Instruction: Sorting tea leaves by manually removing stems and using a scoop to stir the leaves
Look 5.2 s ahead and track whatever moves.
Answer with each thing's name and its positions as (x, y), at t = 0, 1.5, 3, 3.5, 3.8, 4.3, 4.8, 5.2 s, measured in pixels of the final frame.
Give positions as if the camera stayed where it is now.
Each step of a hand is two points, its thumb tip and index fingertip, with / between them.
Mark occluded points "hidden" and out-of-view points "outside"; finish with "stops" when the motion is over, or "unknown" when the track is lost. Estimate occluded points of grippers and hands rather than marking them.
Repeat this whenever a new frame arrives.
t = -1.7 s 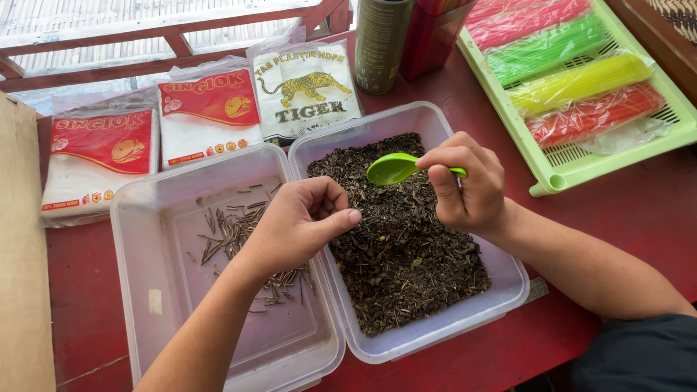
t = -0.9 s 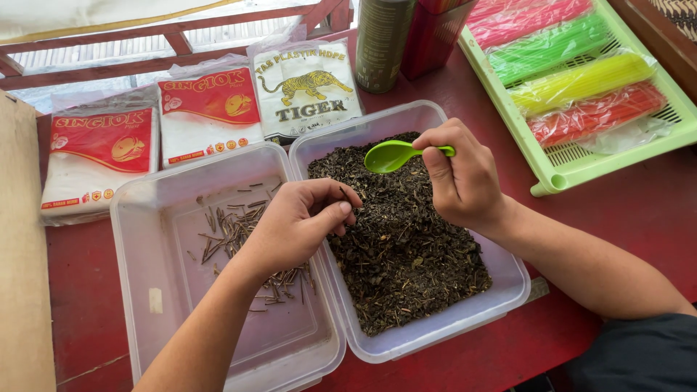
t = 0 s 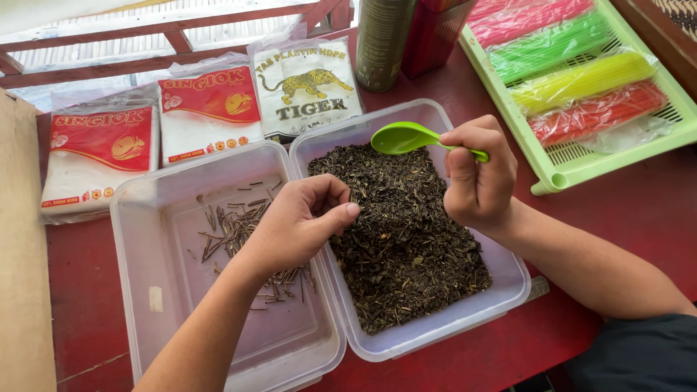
green plastic spoon: (420, 137) (413, 150) (399, 178) (401, 204) (404, 178) (392, 212) (395, 173) (383, 191)
left hand: (355, 208)/(351, 211) (347, 200)/(353, 205) (321, 218)/(320, 208) (318, 219)/(321, 214) stops
right hand: (463, 153)/(444, 142) (450, 159)/(435, 150) (407, 167)/(400, 167) (408, 179)/(402, 184) (407, 170)/(399, 165) (421, 208)/(393, 203) (406, 157)/(403, 157) (416, 185)/(396, 186)

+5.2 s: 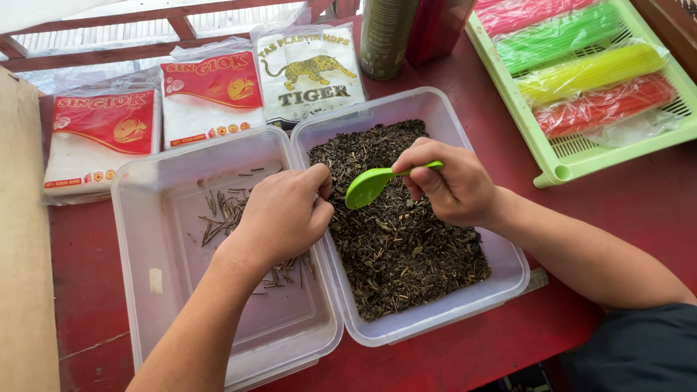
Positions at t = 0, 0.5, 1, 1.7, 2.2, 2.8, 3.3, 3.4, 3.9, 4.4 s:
green plastic spoon: (383, 177) (376, 190) (388, 169) (381, 185) (385, 180) (384, 178) (383, 176) (383, 176) (384, 177) (383, 185)
left hand: (318, 203)/(320, 200) (321, 199)/(320, 200) (321, 201)/(321, 194) (335, 210)/(320, 192) (349, 196)/(320, 194) (343, 201)/(326, 199) (347, 205)/(337, 206) (346, 202)/(339, 206) (346, 205)/(340, 208) (341, 213)/(332, 213)
right hand: (417, 171)/(397, 172) (402, 183)/(388, 185) (415, 169)/(403, 167) (400, 161)/(389, 172) (401, 150)/(391, 164) (407, 142)/(395, 162) (409, 146)/(396, 160) (409, 146)/(396, 159) (404, 143)/(393, 159) (400, 155)/(390, 170)

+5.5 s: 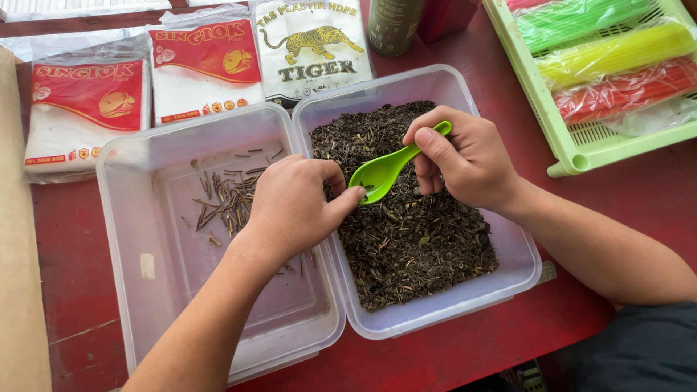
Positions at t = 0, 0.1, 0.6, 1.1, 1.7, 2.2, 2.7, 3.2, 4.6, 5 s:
green plastic spoon: (392, 166) (391, 166) (394, 162) (405, 155) (414, 132) (411, 129) (406, 136) (414, 160) (394, 174) (397, 177)
left hand: (363, 191)/(337, 201) (359, 191)/(340, 198) (347, 185)/(343, 188) (341, 179)/(346, 176) (339, 171)/(342, 172) (330, 166)/(342, 170) (340, 179)/(340, 177) (344, 182)/(338, 183) stops
right hand: (421, 130)/(405, 144) (420, 132)/(403, 146) (421, 129)/(406, 144) (435, 135)/(422, 140) (463, 126)/(442, 123) (459, 138)/(439, 131) (441, 146)/(427, 135) (432, 136)/(422, 142) (412, 144)/(401, 156) (411, 142)/(400, 153)

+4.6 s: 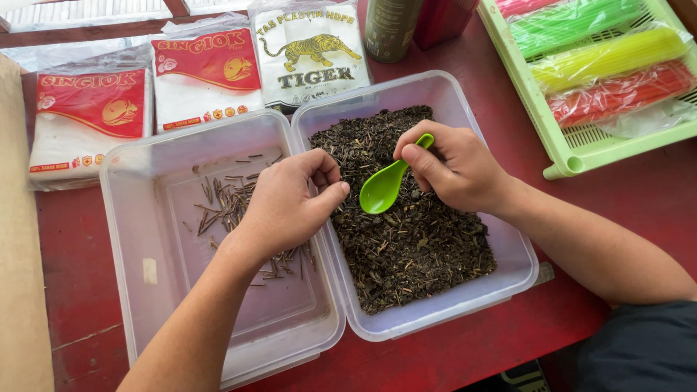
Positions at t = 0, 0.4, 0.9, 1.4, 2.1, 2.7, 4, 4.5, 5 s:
green plastic spoon: (392, 177) (395, 181) (399, 170) (399, 165) stops
thin brown tea stem: hidden (373, 215) (374, 200) (371, 194) stops
small bunch of tea stems: hidden hidden hidden hidden hidden (343, 181) (340, 176) (310, 174) (308, 180)
left hand: (344, 189)/(338, 188) (345, 188)/(338, 188) (339, 187)/(341, 187) (338, 184)/(345, 186) (341, 178)/(341, 185) (331, 173)/(340, 180) (329, 169)/(336, 181) (305, 156)/(298, 178) (304, 159)/(297, 177)
right hand: (409, 147)/(398, 159) (408, 146)/(398, 157) (423, 128)/(408, 140) stops

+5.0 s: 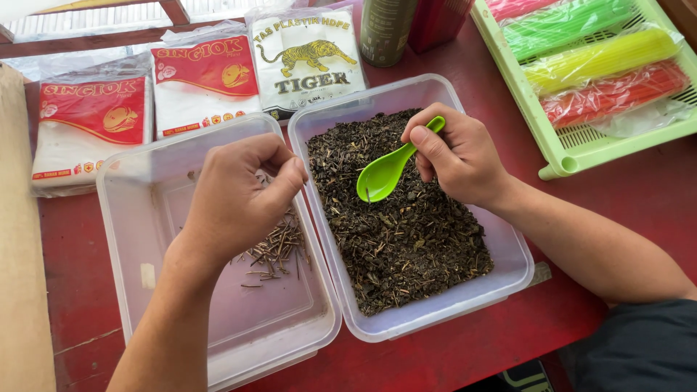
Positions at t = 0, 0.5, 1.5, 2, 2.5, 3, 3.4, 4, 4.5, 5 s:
green plastic spoon: (394, 166) (394, 165) (400, 152) (400, 152) (419, 150) (413, 154) (409, 169) (400, 178) (395, 181) (395, 182)
thin brown tea stem: (367, 195) (368, 195) (370, 181) (367, 181) hidden hidden hidden hidden hidden hidden
left hand: (299, 163)/(293, 180) (285, 193)/(273, 195) (325, 212)/(286, 212) (373, 195)/(348, 183) (357, 182)/(339, 184) (353, 182)/(339, 182) (356, 186)/(344, 185) (357, 188)/(344, 185) (358, 206)/(352, 186) (359, 214)/(351, 197)
right hand: (418, 127)/(405, 139) (418, 127)/(405, 138) (426, 115)/(413, 127) (428, 117)/(415, 129) (428, 146)/(431, 146) (424, 129)/(426, 138) (425, 122)/(421, 135) (406, 138)/(403, 152) (401, 140)/(397, 155) (402, 143)/(397, 156)

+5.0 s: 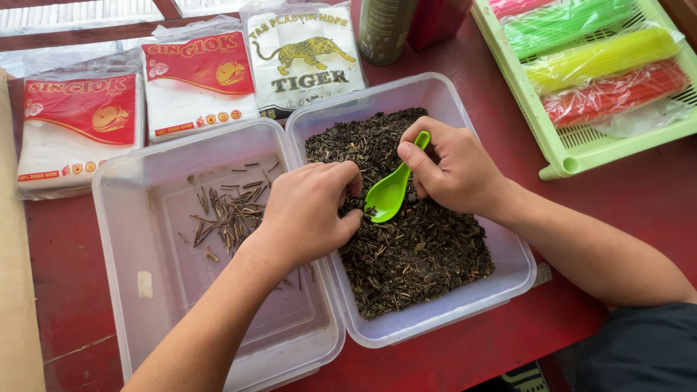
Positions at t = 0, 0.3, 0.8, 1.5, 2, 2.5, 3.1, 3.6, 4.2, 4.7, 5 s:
green plastic spoon: (396, 183) (395, 184) (400, 172) (395, 140) (398, 179) (406, 182) (393, 191) (394, 192) (413, 145) (418, 164) (416, 166)
thin brown tea stem: hidden hidden hidden hidden hidden hidden hidden (379, 226) (360, 170) stops
left hand: (359, 215)/(351, 198) (364, 208)/(349, 193) (367, 193)/(353, 196) (334, 155)/(340, 175) (339, 152)/(339, 180) (343, 154)/(339, 181) (341, 152)/(338, 180) (345, 157)/(342, 180) (342, 168)/(348, 174) (345, 173)/(349, 175) (347, 174)/(349, 178)
right hand: (404, 143)/(398, 156) (404, 144)/(397, 157) (414, 127)/(407, 146) (420, 161)/(403, 144) (409, 187)/(399, 178) (417, 163)/(405, 168) (414, 197)/(395, 194) (401, 151)/(397, 167) (455, 106)/(433, 120) (435, 119)/(429, 137) (429, 132)/(427, 147)

